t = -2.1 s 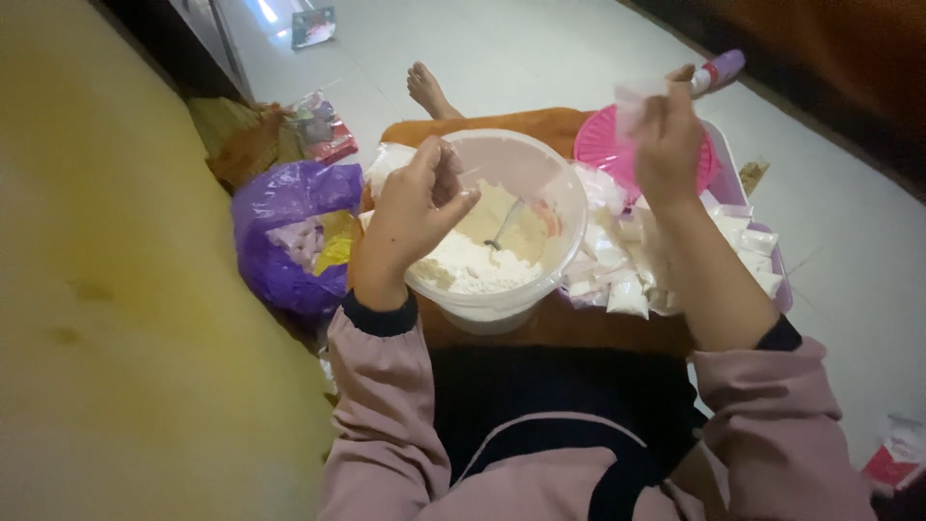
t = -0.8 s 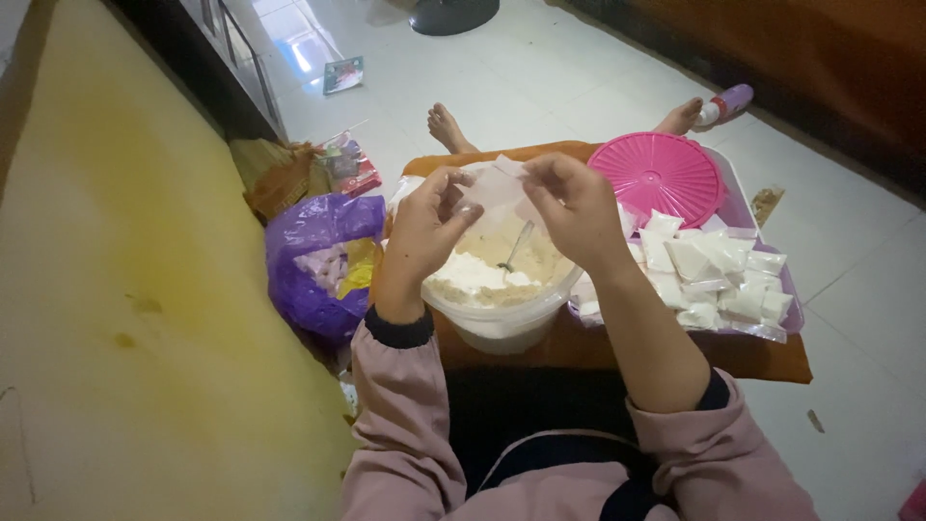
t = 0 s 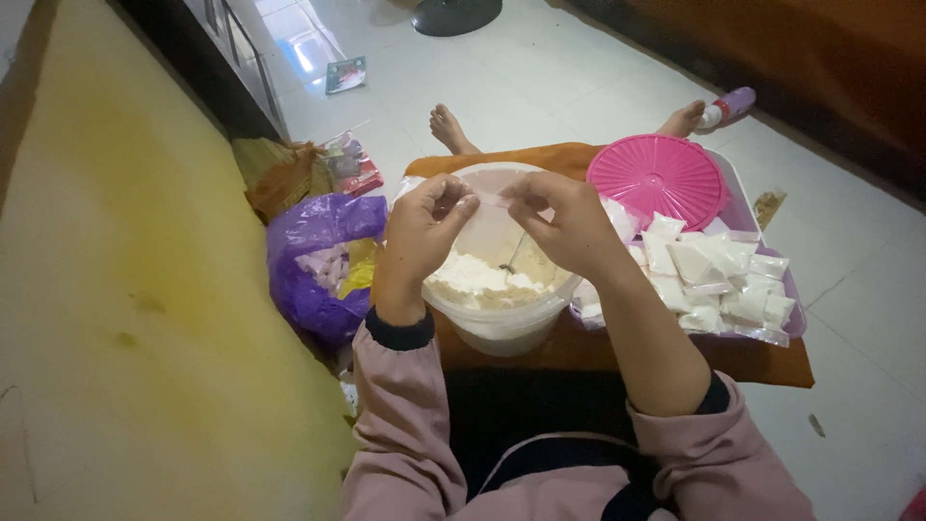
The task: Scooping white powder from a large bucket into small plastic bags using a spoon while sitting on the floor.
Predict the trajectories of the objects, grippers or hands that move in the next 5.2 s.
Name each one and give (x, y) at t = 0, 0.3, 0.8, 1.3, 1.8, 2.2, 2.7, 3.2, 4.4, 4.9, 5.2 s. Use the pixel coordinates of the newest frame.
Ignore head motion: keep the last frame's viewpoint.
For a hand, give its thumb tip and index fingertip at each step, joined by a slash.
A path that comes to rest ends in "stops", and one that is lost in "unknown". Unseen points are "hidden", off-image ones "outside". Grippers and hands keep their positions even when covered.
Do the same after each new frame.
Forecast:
small clear plastic bag: (492, 217) (492, 220) (487, 222) (484, 223) (489, 209) (499, 197) (490, 207) (491, 210) (475, 209) (456, 215) (457, 214)
left hand: (476, 198)/(472, 198) (477, 204)/(475, 204) (477, 203)/(478, 206) (475, 202)/(477, 205) (478, 202)/(475, 201) (466, 191)/(464, 185) (512, 216)/(481, 167) (511, 221)/(486, 190) (501, 221)/(476, 195) (493, 214)/(459, 203) (493, 214)/(460, 205)
right hand: (511, 208)/(505, 198) (510, 216)/(502, 194) (503, 220)/(500, 207) (495, 234)/(495, 228) (502, 209)/(512, 218) (540, 168)/(526, 202) (509, 210)/(502, 227) (503, 215)/(500, 230) (534, 184)/(509, 174) (508, 253)/(515, 224) (531, 259)/(524, 249)

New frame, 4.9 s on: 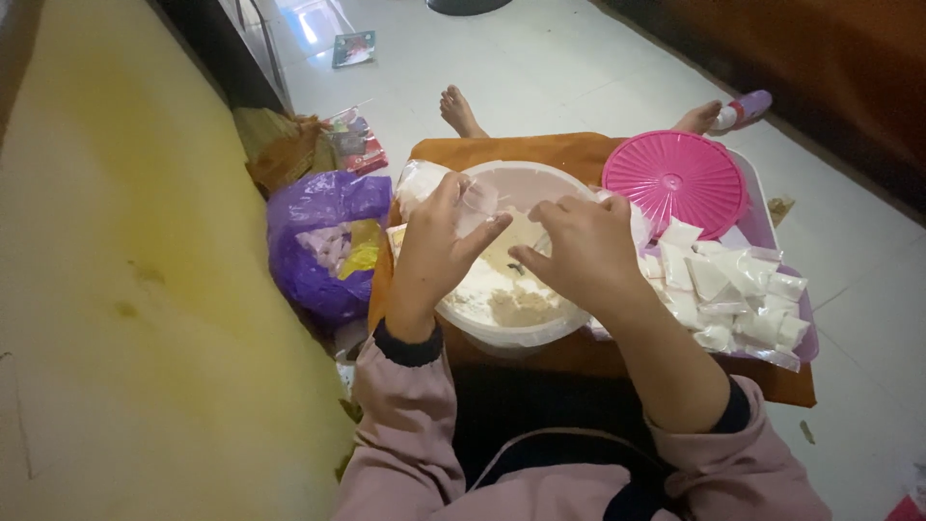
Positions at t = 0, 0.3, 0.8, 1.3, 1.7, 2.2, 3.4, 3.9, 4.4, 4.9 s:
long metal spoon: (532, 246) (532, 256) (510, 238) (511, 239) (519, 229) (594, 201) (547, 203) (520, 198) stops
left hand: (514, 208)/(477, 194) (515, 208)/(479, 196) (511, 211)/(475, 196) (512, 216)/(476, 196) (513, 216)/(476, 193) (513, 238)/(483, 199) (510, 229)/(484, 195) (497, 202)/(470, 184) stops
right hand: (522, 249)/(531, 219) (544, 256)/(537, 246) (541, 225)/(534, 224) (541, 229)/(532, 228) (552, 212)/(549, 206) (669, 175)/(667, 159) (642, 173)/(645, 197) (551, 171)/(550, 173) (551, 187)/(543, 177) (559, 185)/(553, 173)

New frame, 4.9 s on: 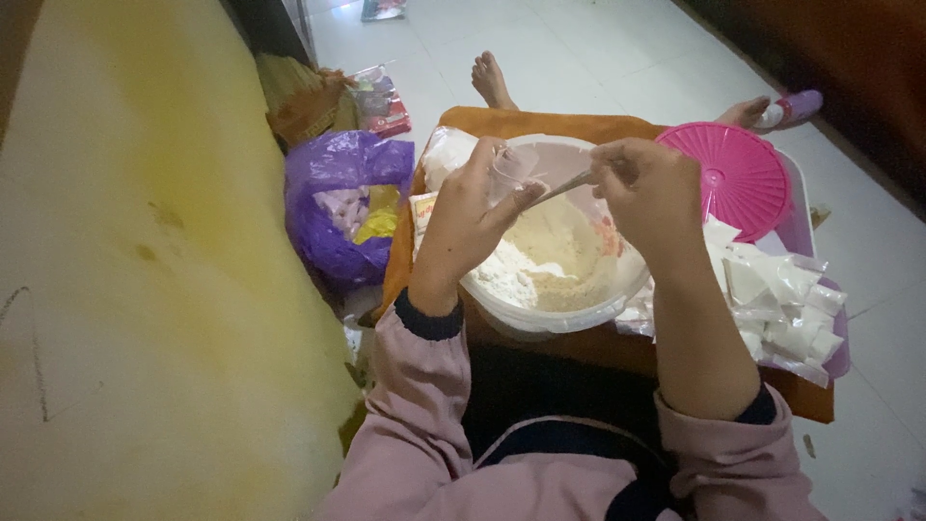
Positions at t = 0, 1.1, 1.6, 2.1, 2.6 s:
small clear plastic bag: (511, 172) (529, 198) (523, 190) (517, 177) (519, 177)
long metal spoon: (570, 184) (631, 170) (611, 180) (581, 182) (568, 187)
left hand: (547, 176)/(516, 163) (548, 225)/(520, 187) (550, 210)/(522, 172) (550, 190)/(519, 168) (547, 188)/(518, 165)
right hand: (603, 169)/(598, 155) (724, 128)/(724, 126) (693, 155)/(685, 178) (622, 146)/(614, 154) (593, 167)/(598, 161)

